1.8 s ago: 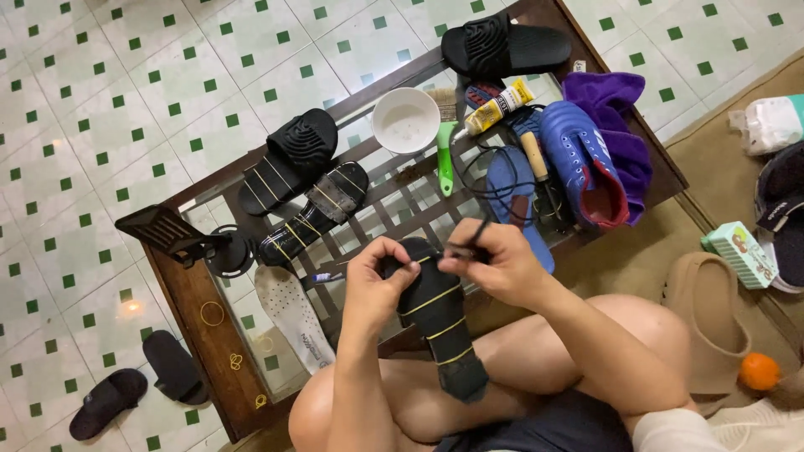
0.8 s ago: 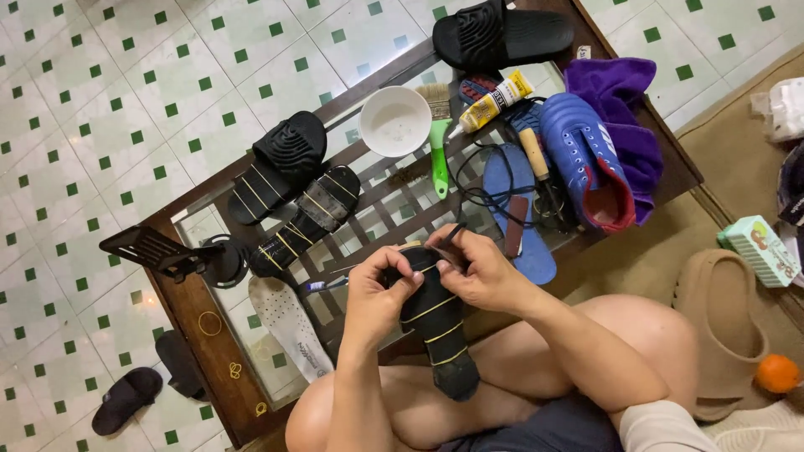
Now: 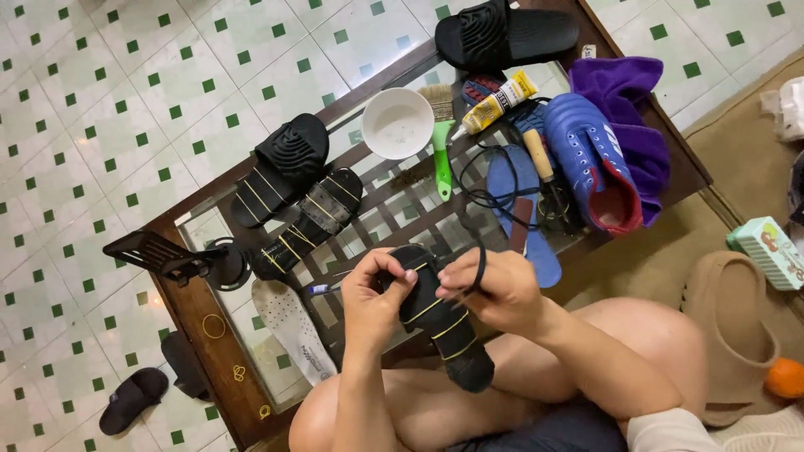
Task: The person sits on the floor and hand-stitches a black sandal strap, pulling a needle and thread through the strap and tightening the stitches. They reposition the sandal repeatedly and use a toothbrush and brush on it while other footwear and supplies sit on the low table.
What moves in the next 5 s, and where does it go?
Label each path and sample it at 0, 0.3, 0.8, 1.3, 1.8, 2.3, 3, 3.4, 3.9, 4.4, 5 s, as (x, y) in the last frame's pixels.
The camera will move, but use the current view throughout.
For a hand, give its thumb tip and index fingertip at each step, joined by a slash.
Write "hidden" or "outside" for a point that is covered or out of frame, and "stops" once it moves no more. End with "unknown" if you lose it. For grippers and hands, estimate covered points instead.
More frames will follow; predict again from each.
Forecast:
black sandal wrapped with yellow rubber bands: (443, 319) (440, 317) (433, 325) (352, 319) (301, 351) (287, 360) (319, 367) (348, 365) (372, 353) (386, 353) (395, 347)
metal tweezers: hidden hidden hidden (482, 223) (465, 230) (610, 184) (420, 219) stops
blue and white toothbrush: (324, 289) (324, 289) (324, 289) (324, 289) (324, 289) (324, 289) (324, 289) (390, 299) (443, 289) (425, 267) (431, 265)
black shoelace: (475, 223) (463, 229) (455, 232) (467, 203) (481, 199) (467, 208) stops
left hand: (415, 274)/(403, 279) (408, 271)/(396, 276) (421, 274)/(394, 268) (309, 309)/(290, 294) (247, 333)/(205, 346) (214, 353)/(181, 359) (294, 324)/(257, 338) (341, 313)/(295, 323) (363, 306)/(319, 309) (382, 305)/(336, 302) (395, 305)/(351, 296)
right hand: (442, 291)/(444, 286) (440, 299)/(435, 302) (443, 308)/(436, 311) (500, 232)/(496, 219) (487, 232)/(479, 223) (633, 202)/(619, 185) (398, 298)/(387, 294) (403, 290)/(409, 291) (491, 302)/(470, 299) (471, 270)/(467, 266) (475, 266)/(469, 262)

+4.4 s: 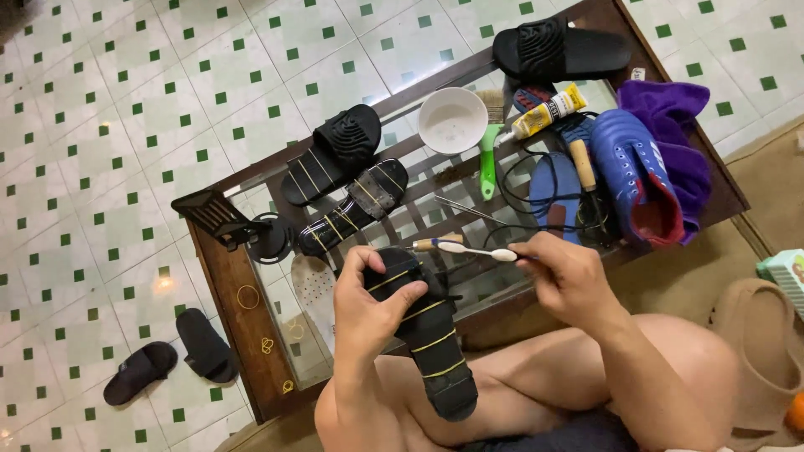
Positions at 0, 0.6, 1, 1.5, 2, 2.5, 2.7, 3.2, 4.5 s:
black sandal wrapped with yellow rubber bands: (427, 330) (434, 326) (435, 327) (432, 339) (438, 336) (423, 331) (408, 332) (446, 334) (472, 319)
blue and white toothbrush: (475, 250) (478, 250) (487, 260) (490, 281) (489, 273) (470, 222) (437, 227) (451, 235) (451, 235)
left hand: (427, 284)/(383, 276) (438, 286)/(396, 273) (435, 287)/(393, 277) (442, 299)/(398, 279) (445, 300)/(405, 279) (428, 299)/(385, 280) (403, 298)/(362, 282) (459, 303)/(418, 284) (469, 278)/(459, 267)
right hand: (518, 259)/(514, 254) (520, 256)/(515, 252) (527, 261)/(514, 262) (526, 271)/(523, 275) (528, 270)/(519, 270) (497, 229)/(493, 228) (457, 231)/(455, 223) (456, 283)/(447, 268) (476, 275)/(464, 267)

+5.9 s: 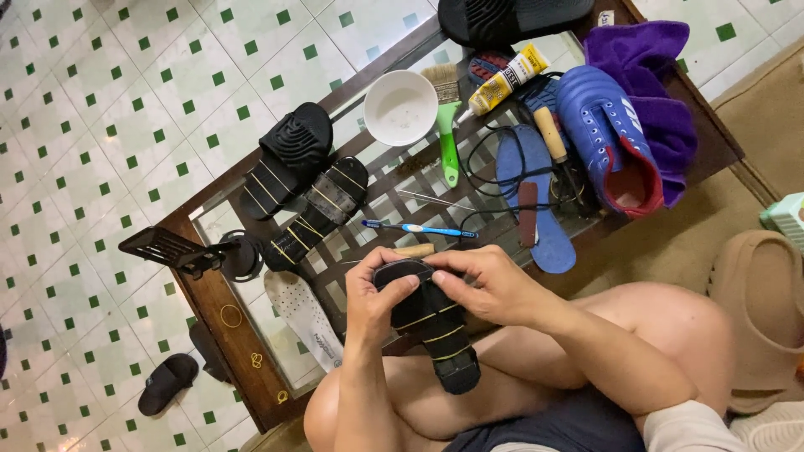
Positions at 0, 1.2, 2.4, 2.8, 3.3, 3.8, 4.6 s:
black sandal wrapped with yellow rubber bands: (437, 324) (425, 313) (420, 295) (403, 298) (412, 311) (419, 306) (425, 302)
metal tweezers: (433, 200) (433, 200) (433, 200) (427, 201) (472, 191) (480, 214) (454, 240)
left hand: (421, 282)/(412, 270) (398, 271)/(388, 264) (424, 247)/(395, 252) (413, 259)/(377, 257) (416, 279)/(399, 255) (422, 273)/(410, 254) (435, 268)/(414, 252)
right hand: (442, 276)/(422, 269) (432, 282)/(438, 285) (440, 259)/(440, 265) (439, 204)/(448, 197) (487, 205)/(470, 197) (498, 229)/(474, 212) (483, 242)/(461, 224)

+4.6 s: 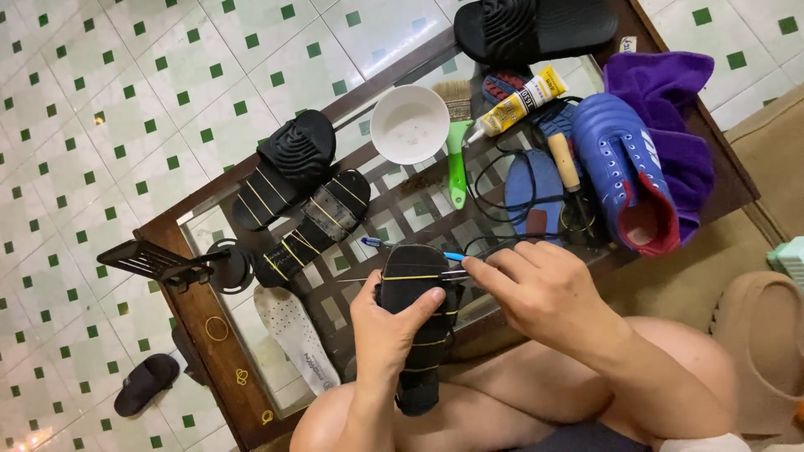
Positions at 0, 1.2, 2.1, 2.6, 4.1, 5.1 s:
black sandal wrapped with yellow rubber bands: (425, 331) (427, 335) (446, 328) (448, 331) (441, 320) (443, 323)
metal tweezers: (460, 274) (456, 276) (471, 253) (468, 278) (462, 285) (456, 288)
left hand: (437, 297)/(415, 277) (443, 300)/(416, 284) (439, 288)/(430, 272) (431, 296)/(428, 289) (414, 298)/(416, 296) (419, 300)/(419, 298)
right hand: (490, 276)/(468, 257) (478, 275)/(465, 261) (456, 263)/(447, 276) (449, 285)/(439, 291) (461, 307)/(460, 299) (476, 282)/(473, 281)

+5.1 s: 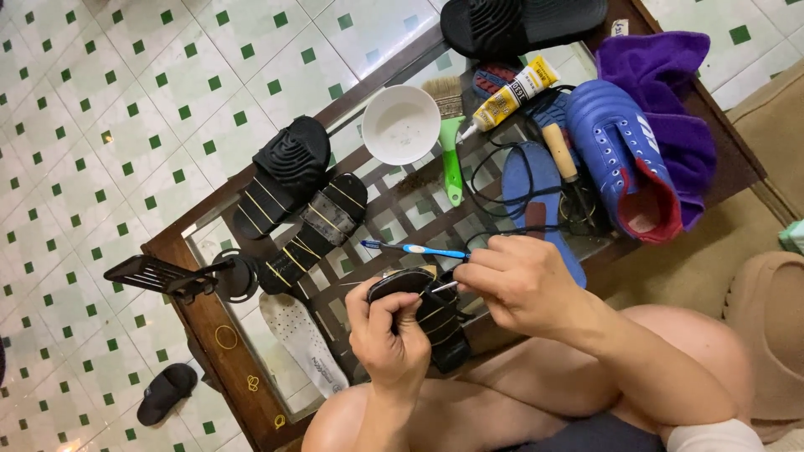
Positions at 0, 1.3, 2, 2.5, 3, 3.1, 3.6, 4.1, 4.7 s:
right hand: (466, 279)/(463, 278) (481, 279)/(478, 276) (467, 282)/(464, 279) (453, 276)/(451, 269) (447, 278)/(444, 268) (449, 279)/(446, 270) (482, 291)/(462, 259) (473, 292)/(459, 269) (462, 286)/(452, 268)

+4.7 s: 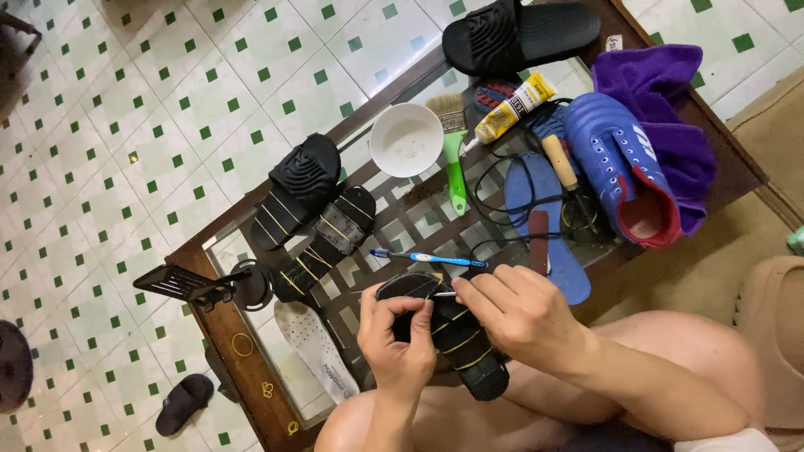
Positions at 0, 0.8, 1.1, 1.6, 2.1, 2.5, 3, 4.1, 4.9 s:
metal tweezers: (446, 295) (447, 292) (447, 293) (445, 292) (461, 288) (462, 294) (460, 290) (467, 285) (452, 291)
left hand: (428, 305)/(421, 306) (426, 306)/(419, 304) (429, 307)/(419, 303) (429, 308)/(422, 304) (430, 306)/(422, 302) (441, 316)/(436, 306) (440, 310)/(436, 302) (439, 310)/(439, 305) (433, 303)/(431, 300)
right hand: (467, 297)/(457, 279) (475, 299)/(461, 277) (472, 297)/(461, 280) (464, 297)/(456, 279) (485, 297)/(480, 278) (483, 304)/(475, 284) (480, 297)/(476, 272) (489, 290)/(480, 277) (478, 295)/(469, 285)

